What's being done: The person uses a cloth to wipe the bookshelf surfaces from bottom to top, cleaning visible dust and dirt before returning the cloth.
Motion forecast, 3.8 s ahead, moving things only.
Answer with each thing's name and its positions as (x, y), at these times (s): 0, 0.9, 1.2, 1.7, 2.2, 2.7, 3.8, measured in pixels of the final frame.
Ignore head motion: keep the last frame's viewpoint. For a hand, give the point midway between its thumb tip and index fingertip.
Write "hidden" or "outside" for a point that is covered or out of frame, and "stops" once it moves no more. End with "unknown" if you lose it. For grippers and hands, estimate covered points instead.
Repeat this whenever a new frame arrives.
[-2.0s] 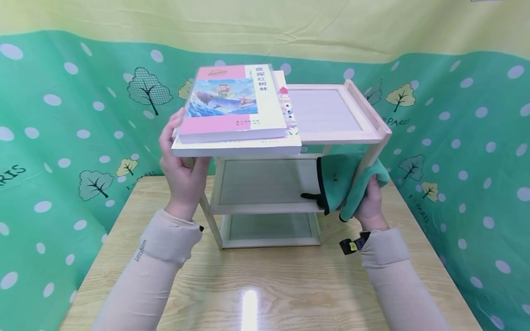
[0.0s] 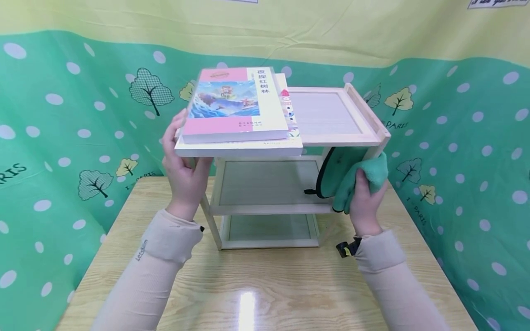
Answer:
green cloth with black trim: (353, 175) (347, 185) (347, 188) (349, 196) (350, 202) (353, 205) (350, 217)
right hand: (358, 169) (346, 183) (349, 186) (350, 198) (349, 200) (351, 207) (348, 219)

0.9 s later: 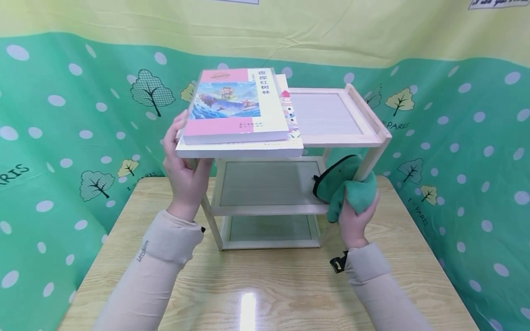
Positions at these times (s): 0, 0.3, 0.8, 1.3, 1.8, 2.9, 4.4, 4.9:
green cloth with black trim: (348, 186) (348, 189) (350, 197) (351, 202) (354, 206) (351, 218) (337, 219) (332, 225)
right hand: (347, 184) (349, 186) (351, 199) (350, 201) (352, 208) (349, 220) (333, 210) (328, 212)

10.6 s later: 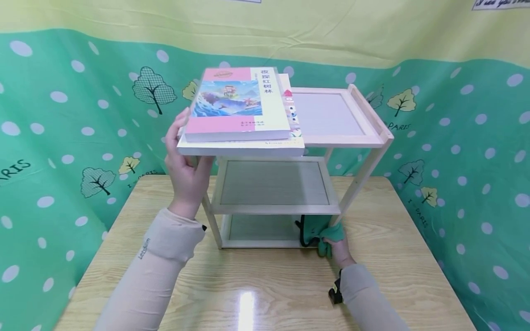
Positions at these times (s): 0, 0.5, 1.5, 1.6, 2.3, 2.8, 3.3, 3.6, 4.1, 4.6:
green cloth with black trim: (324, 232) (323, 232) (323, 232) (323, 231) (332, 220) (332, 221) (332, 222) (330, 225) (327, 229) (322, 231)
right hand: (323, 231) (321, 233) (321, 234) (321, 233) (333, 207) (334, 209) (333, 213) (331, 216) (326, 219) (319, 229)

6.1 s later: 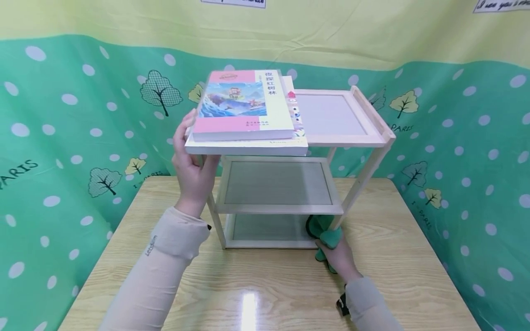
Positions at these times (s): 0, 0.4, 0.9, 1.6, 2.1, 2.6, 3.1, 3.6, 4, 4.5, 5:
green cloth with black trim: (326, 234) (335, 239) (350, 236) (352, 234) (341, 232) (322, 213) (287, 194) (253, 186) (227, 180) (215, 178) (212, 177)
right hand: (321, 234) (331, 241) (341, 233) (342, 224) (323, 226) (315, 208) (273, 196) (244, 188) (221, 174) (208, 160) (200, 167)

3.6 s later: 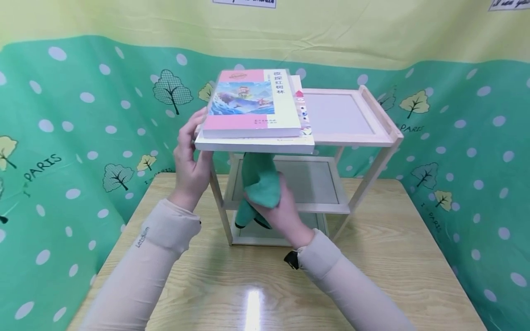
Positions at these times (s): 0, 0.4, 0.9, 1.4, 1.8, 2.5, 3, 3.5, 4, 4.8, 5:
green cloth with black trim: (260, 184) (235, 177) (223, 175) (220, 174) (221, 176) (222, 181) (222, 179) (222, 178) (220, 179) (218, 185) (216, 186)
right hand: (251, 185) (229, 172) (217, 157) (209, 164) (208, 170) (209, 180) (211, 175) (212, 167) (213, 151) (209, 152) (206, 155)

